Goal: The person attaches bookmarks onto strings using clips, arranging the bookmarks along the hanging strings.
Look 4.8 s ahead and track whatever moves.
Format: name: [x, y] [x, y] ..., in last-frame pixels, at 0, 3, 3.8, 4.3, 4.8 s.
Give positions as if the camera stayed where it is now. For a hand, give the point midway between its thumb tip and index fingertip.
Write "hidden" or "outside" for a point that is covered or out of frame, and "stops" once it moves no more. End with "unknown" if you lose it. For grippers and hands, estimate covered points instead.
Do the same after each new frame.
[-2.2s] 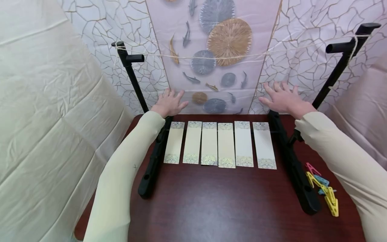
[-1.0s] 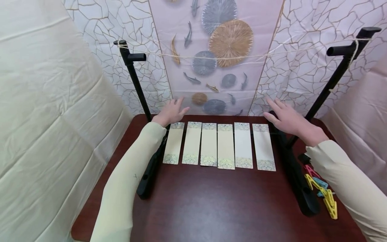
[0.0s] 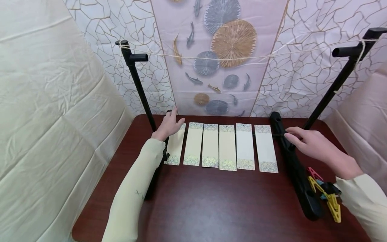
cream bookmark with patterned ends: [175, 145] [177, 143] [177, 139] [179, 132] [185, 123]
red clothes clip: [315, 174] hidden [316, 155] [317, 147] [312, 141]
left hand: [185, 112] [181, 127] [179, 123] [182, 119] [188, 111]

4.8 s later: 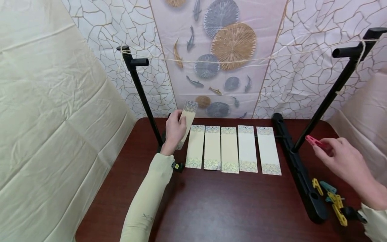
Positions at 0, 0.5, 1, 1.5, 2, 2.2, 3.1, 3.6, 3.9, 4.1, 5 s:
cream bookmark with patterned ends: [186, 126] [189, 121] [190, 116] [188, 111] [185, 105] [183, 104] [171, 97] [165, 93] stops
red clothes clip: [314, 142] [308, 134] [293, 122] [283, 115] [269, 103] [262, 98] [236, 70] [220, 55] [206, 49] [199, 46] [164, 49]
left hand: [189, 114] [190, 112] [189, 106] [187, 101] [182, 94] [180, 92] [166, 85] [160, 82] stops
right hand: [319, 146] [312, 137] [300, 125] [291, 116] [277, 104] [271, 100] [246, 71] [228, 54] [213, 47] [202, 45] [167, 47]

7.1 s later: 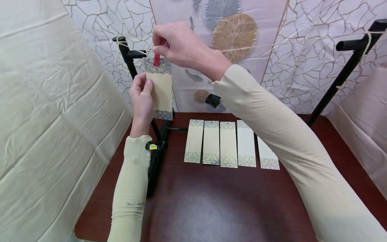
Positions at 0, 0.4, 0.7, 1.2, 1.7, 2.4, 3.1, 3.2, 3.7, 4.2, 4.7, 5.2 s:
left hand: [155, 76] [156, 77] [157, 78] [154, 82] [149, 88] [149, 102] [157, 113] [158, 114] [168, 120] [177, 125] [182, 128] [184, 130]
right hand: [162, 49] [161, 52] [162, 51] [169, 53] [191, 65] [227, 88] [251, 101] [254, 103] [269, 112] [290, 119] [311, 129] [317, 143]

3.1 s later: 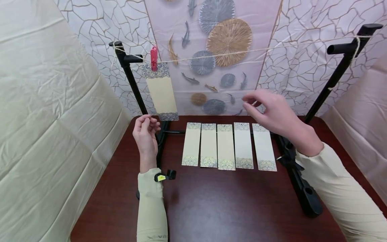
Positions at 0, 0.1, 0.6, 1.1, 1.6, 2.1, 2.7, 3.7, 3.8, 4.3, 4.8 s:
left hand: [154, 116] [155, 117] [165, 123] [174, 128] [179, 131] [182, 133] [185, 135] [187, 138] stops
right hand: [247, 103] [250, 106] [265, 114] [285, 121] [306, 130] [312, 144] [315, 159] [323, 182] [324, 182] [320, 193] [317, 190]

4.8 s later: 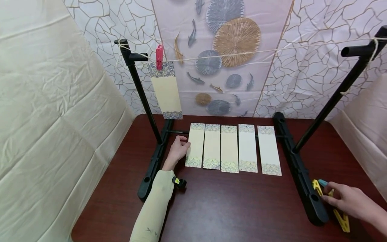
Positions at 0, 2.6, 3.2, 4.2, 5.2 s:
cream bookmark with patterned ends: [195, 145] [193, 141] [200, 137] [205, 127] [204, 119]
yellow clothes clip: [317, 188] [330, 178] [326, 169] [318, 156] [306, 132]
left hand: [192, 141] [194, 140] [199, 138] [202, 130] [201, 123]
right hand: [323, 196] [336, 184] [332, 172] [322, 161] [313, 135]

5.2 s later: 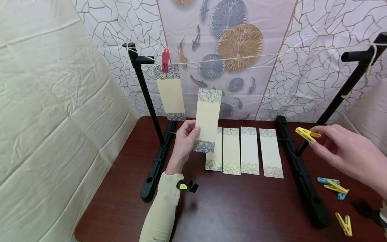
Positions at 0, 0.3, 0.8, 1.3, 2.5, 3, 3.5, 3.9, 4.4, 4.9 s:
cream bookmark with patterned ends: [207, 120] [207, 118] [206, 110] [206, 105] [197, 98] [196, 97] stops
yellow clothes clip: [307, 134] [303, 129] [292, 119] [287, 108] [255, 74] [244, 63] [235, 53] [223, 49] [208, 46] [201, 47]
left hand: [204, 125] [203, 123] [202, 117] [202, 113] [195, 107] [194, 105] stops
right hand: [314, 137] [309, 133] [300, 123] [295, 113] [266, 77] [255, 63] [247, 52] [232, 46] [214, 41] [205, 45]

